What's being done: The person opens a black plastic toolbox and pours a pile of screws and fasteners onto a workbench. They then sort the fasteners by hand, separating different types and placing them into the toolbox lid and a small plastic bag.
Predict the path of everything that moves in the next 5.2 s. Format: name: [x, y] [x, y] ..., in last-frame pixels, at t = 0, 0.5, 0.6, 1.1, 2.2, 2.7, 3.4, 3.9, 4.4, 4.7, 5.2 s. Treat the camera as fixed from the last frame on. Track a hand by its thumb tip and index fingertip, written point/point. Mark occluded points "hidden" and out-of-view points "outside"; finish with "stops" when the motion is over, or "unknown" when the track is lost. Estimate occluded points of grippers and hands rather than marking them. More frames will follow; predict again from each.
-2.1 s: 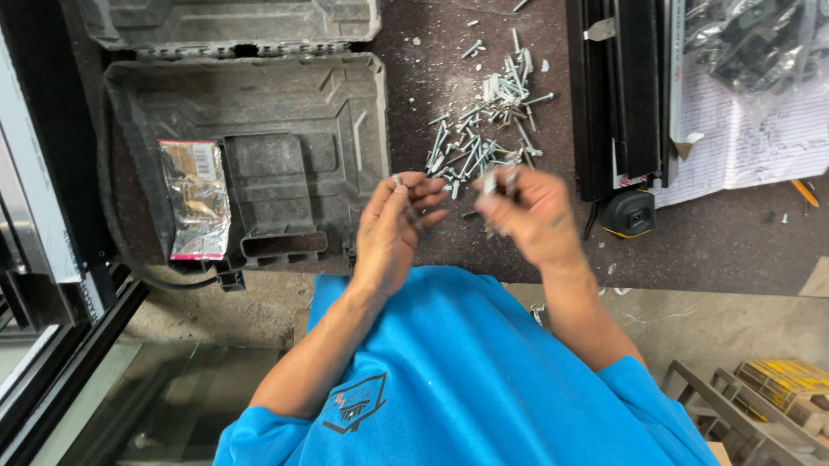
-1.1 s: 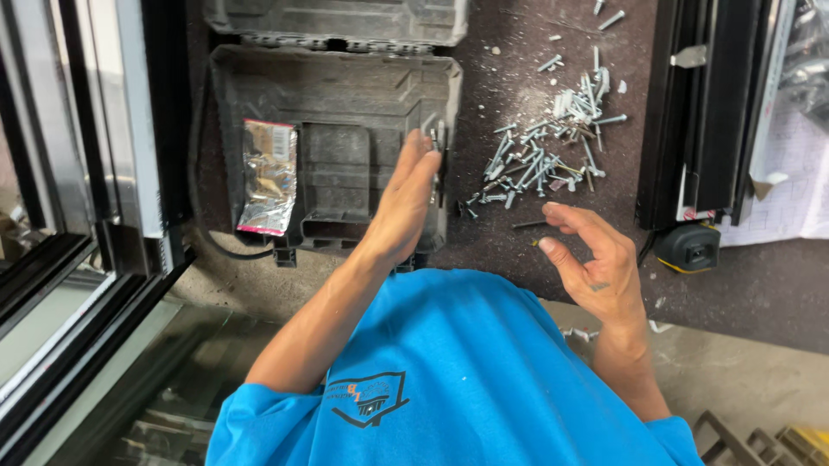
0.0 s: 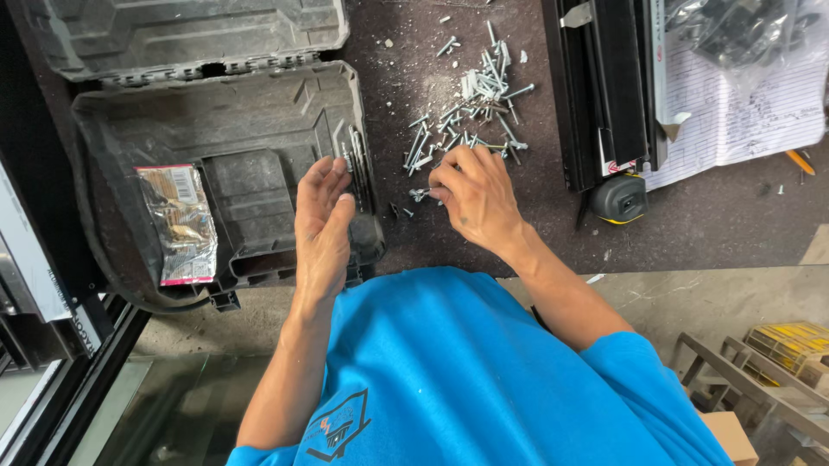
short screwdriver bit: [433, 193] [548, 131] [544, 134] [504, 167] [536, 194] [480, 225] [496, 233] [508, 239] stops
thin dark metal rod: [473, 207] [473, 207] [473, 207] [473, 207] [473, 207] [473, 207] [470, 212] [526, 182] [492, 208] [458, 195] [489, 202]
left hand: [348, 200]/[331, 158] [354, 202]/[345, 160] [353, 202]/[344, 162] [366, 214]/[354, 178] [443, 237]/[450, 213] [469, 228]/[478, 203] [407, 202]/[402, 189] [405, 218]/[409, 204] [409, 196]/[408, 198] [390, 170]/[396, 164] [398, 165]/[405, 160]
right hand: [439, 192]/[439, 186] [538, 138]/[540, 118] [537, 148]/[543, 123] [504, 177]/[507, 160] [529, 201]/[531, 193] [484, 232]/[481, 219] [494, 220]/[493, 206] [523, 199]/[528, 168] [475, 206]/[475, 195] [448, 198]/[447, 184] [468, 203]/[467, 189]

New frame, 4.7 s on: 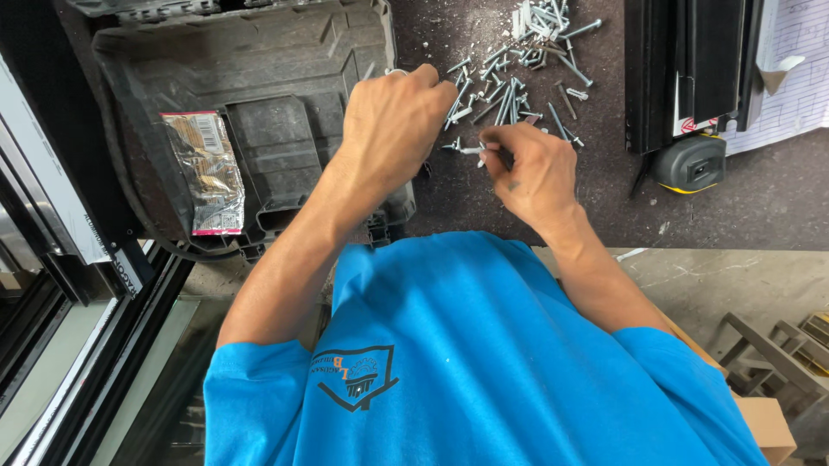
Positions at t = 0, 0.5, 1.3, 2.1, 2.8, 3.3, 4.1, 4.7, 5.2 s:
thin dark metal rod: [499, 150] [533, 159] [565, 150] hidden hidden hidden hidden hidden hidden
bunch of long screws: hidden hidden hidden hidden [490, 105] [438, 104] [468, 108] [490, 112] [484, 105]
left hand: [425, 120]/[431, 113] [433, 115]/[441, 108] [460, 109]/[470, 92] [477, 112]/[470, 97] [503, 118]/[504, 109] [445, 89]/[455, 79] [476, 131]/[475, 122] [498, 108]/[503, 114] [445, 70]/[488, 70]
right hand: [487, 153]/[487, 136] [509, 159]/[509, 144] [527, 153]/[535, 142] [510, 121]/[519, 98] [543, 117]/[529, 118] [505, 133]/[525, 119] [539, 132]/[542, 127] [559, 124]/[541, 108] [558, 119]/[501, 81]

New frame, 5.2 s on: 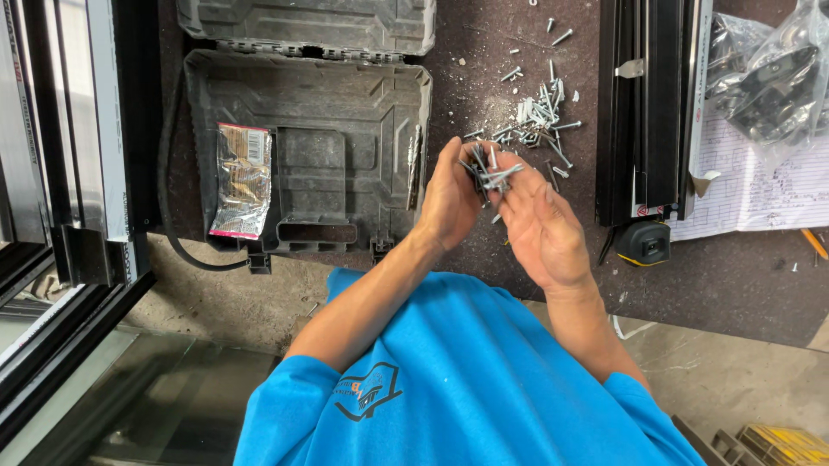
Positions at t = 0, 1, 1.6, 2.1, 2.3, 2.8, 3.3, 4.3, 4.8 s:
bunch of long screws: [487, 173] [273, 172] [338, 152] [338, 163] [338, 163] [337, 160] [335, 158] [329, 170] [329, 170]
left hand: [457, 143]/[491, 150] [249, 138]/[275, 133] [345, 173]/[327, 150] [350, 183]/[328, 159] [347, 183]/[326, 159] [350, 176]/[329, 158] [350, 171]/[328, 145] [514, 118]/[520, 100] [509, 112]/[518, 92]
right hand: [549, 189]/[504, 157] [509, 221]/[502, 202] [498, 221]/[501, 199] [501, 216]/[505, 193] [501, 216]/[505, 192] [493, 217]/[497, 194] [501, 217]/[506, 194] [544, 133]/[555, 117] [539, 142]/[545, 122]

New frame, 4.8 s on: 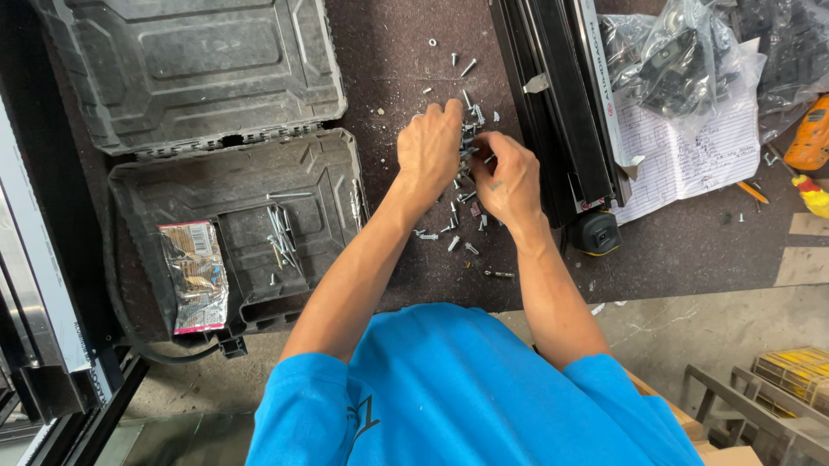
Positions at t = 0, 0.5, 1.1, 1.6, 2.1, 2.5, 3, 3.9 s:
bunch of grey wall plugs: hidden [438, 125] [432, 130] [431, 153] [433, 184] [435, 209] [437, 240] [414, 307]
left hand: [444, 137]/[447, 117] [457, 130]/[450, 119] [448, 136]/[442, 135] [419, 121]/[444, 124] [414, 216]/[406, 209] [421, 239]/[424, 235] [437, 247]/[430, 236] [408, 269]/[431, 276]
right hand: [477, 161]/[477, 142] [523, 133]/[522, 125] [483, 126]/[486, 120] [448, 151]/[447, 139] [462, 226]/[463, 212] [463, 217]/[466, 211] [466, 251]/[455, 242] [438, 300]/[432, 290]

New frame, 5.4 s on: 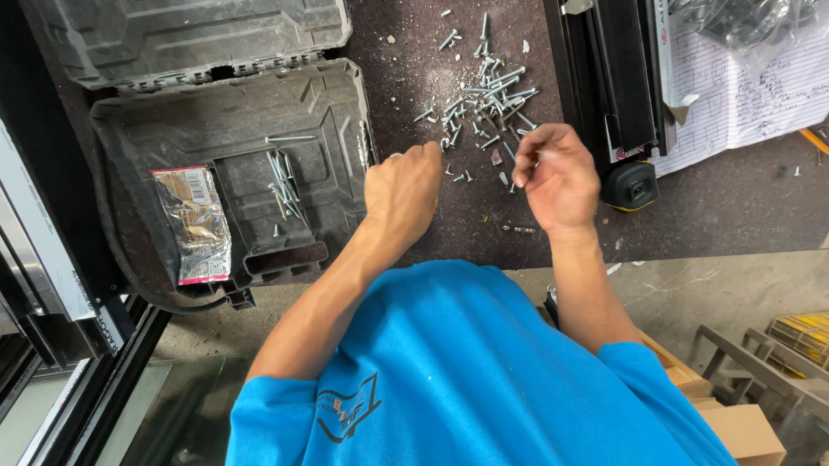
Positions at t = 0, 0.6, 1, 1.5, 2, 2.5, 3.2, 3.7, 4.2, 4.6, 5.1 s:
bunch of grey wall plugs: hidden [391, 166] [391, 165] [391, 162] [391, 160] [429, 206] [442, 215] [437, 211] [449, 204] [449, 216] [441, 214]
left hand: [430, 180]/[429, 168] [418, 159]/[416, 164] [417, 160]/[413, 163] [405, 171]/[407, 171] [415, 157]/[414, 165] [428, 176]/[450, 178] [444, 176]/[451, 201] [438, 173]/[446, 197] [445, 168]/[466, 186] [449, 177]/[463, 201] [443, 179]/[456, 201]
right hand: [536, 153]/[534, 139] [467, 130]/[471, 130] [470, 147]/[475, 144] [539, 149]/[535, 138] [460, 184]/[468, 176] [465, 197]/[471, 189] [505, 140]/[519, 126] [502, 131]/[521, 94] [516, 171]/[524, 146] [513, 188]/[515, 173] [538, 172]/[548, 157]

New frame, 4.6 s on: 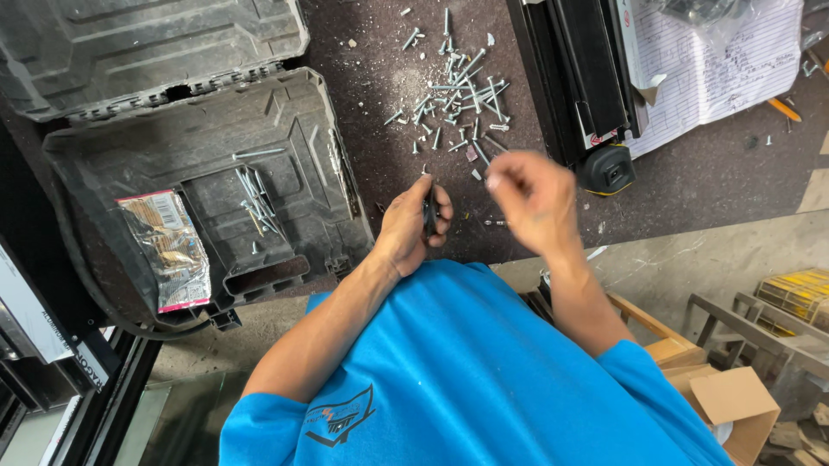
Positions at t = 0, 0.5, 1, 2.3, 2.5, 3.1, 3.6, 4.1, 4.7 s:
short screwdriver bit: [496, 223] [496, 223] hidden [491, 199] [419, 200] [369, 206] [363, 214] stops
bunch of grey wall plugs: [430, 214] [422, 213] [420, 215] [386, 262] [332, 279] [262, 293] [289, 270] [328, 251] [322, 253]
left hand: [426, 174]/[443, 198] [420, 177]/[435, 198] [419, 181]/[435, 198] [381, 225]/[394, 255] [316, 244]/[340, 270] [226, 265]/[260, 279] [262, 240]/[293, 261] [308, 220]/[333, 242] [302, 222]/[327, 242]
right hand: [490, 180]/[490, 166] [515, 162]/[523, 146] [496, 181]/[498, 172] [492, 203]/[490, 174] [419, 209]/[410, 182] [361, 219]/[363, 200] [473, 92]/[472, 83] outside [483, 79]/[480, 59]

